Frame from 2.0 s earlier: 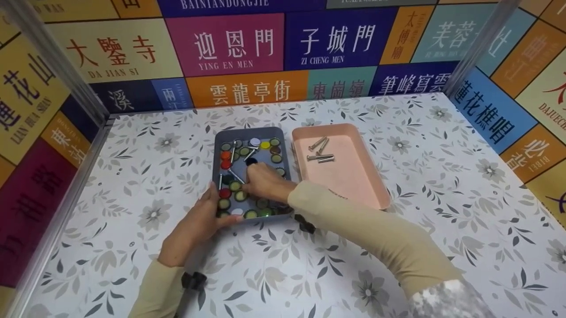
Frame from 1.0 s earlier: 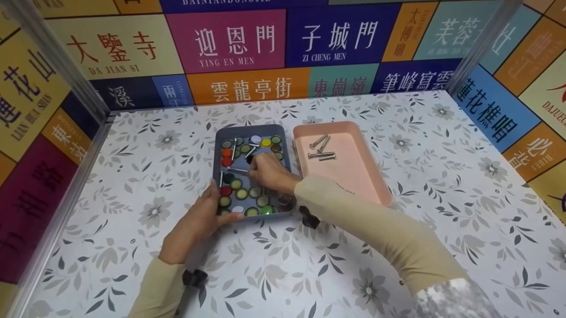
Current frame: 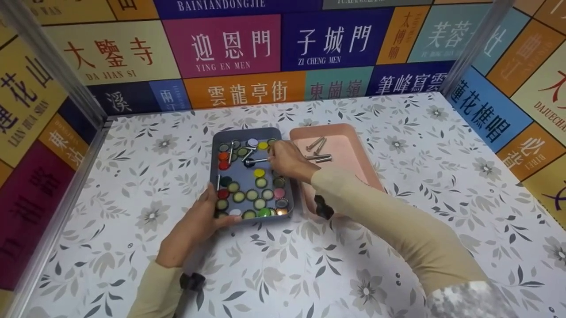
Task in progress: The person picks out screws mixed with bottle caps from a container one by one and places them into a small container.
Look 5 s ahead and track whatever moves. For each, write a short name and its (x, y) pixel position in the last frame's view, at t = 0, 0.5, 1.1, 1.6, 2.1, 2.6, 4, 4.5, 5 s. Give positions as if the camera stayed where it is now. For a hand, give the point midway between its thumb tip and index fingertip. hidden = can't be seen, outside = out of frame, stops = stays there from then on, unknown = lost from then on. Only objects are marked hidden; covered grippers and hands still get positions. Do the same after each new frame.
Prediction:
long silver screw: (256, 161) (262, 159) (275, 158) (282, 157) (294, 155) (299, 154) (316, 161) stops
right hand: (281, 155) (284, 151) (295, 150) (301, 150) (313, 149) (319, 147) (335, 156) (333, 158) (330, 157)

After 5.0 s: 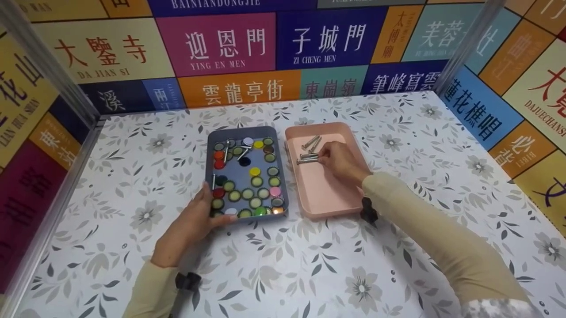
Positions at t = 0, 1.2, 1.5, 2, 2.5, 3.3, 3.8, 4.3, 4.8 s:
right hand: (325, 155) (299, 149) (293, 148) (279, 148) (272, 152) (259, 157) (255, 163) (244, 166) (236, 168)

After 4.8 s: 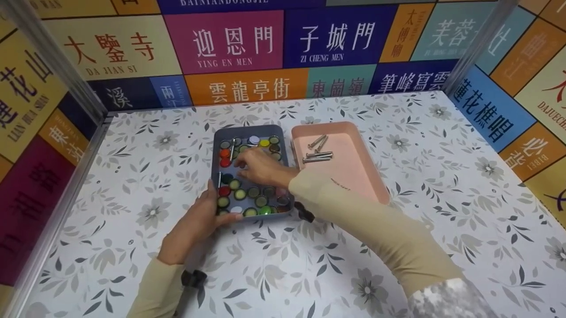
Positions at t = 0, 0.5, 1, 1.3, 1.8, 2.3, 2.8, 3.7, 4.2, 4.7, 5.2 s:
right hand: (242, 167) (235, 169) (226, 168) (223, 170) (224, 169) (223, 172) (225, 172) (228, 171) (224, 171) (225, 169) (240, 165)

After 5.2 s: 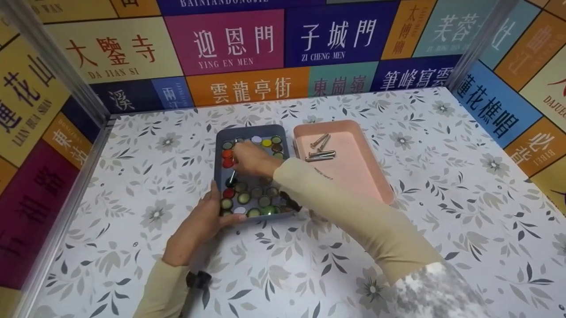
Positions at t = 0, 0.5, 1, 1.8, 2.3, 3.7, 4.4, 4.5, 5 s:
silver screw: (233, 177) (248, 169) (263, 160) (286, 151) (304, 148) (327, 162) stops
right hand: (242, 165) (263, 157) (278, 149) (301, 143) (321, 143) (339, 155) (342, 155) (343, 153) (340, 148)

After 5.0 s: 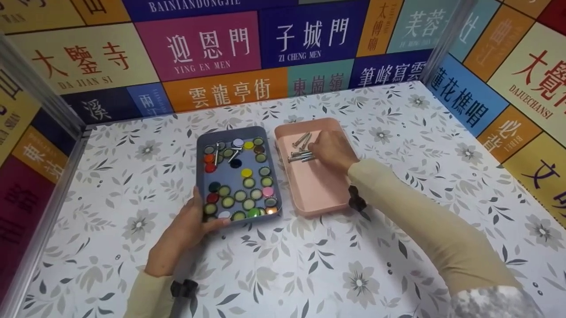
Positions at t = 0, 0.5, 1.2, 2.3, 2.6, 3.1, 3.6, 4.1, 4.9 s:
right hand: (321, 146) (306, 139) (286, 142) (264, 150) (259, 149) (250, 147) (246, 143) stops

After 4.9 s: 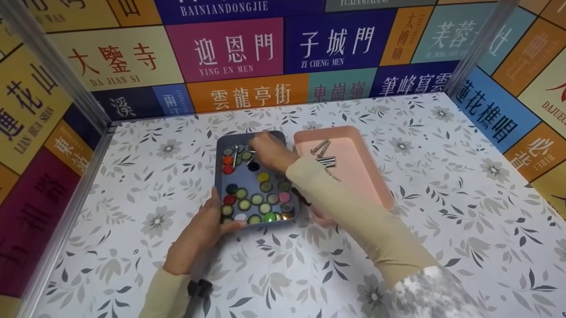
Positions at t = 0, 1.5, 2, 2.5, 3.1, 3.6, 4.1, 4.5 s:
silver screw: (252, 158) hidden hidden hidden (259, 153) (276, 149) (291, 151) (299, 151)
right hand: (261, 148) (264, 154) (264, 153) (265, 152) (279, 146) (285, 144) (299, 144) (307, 149)

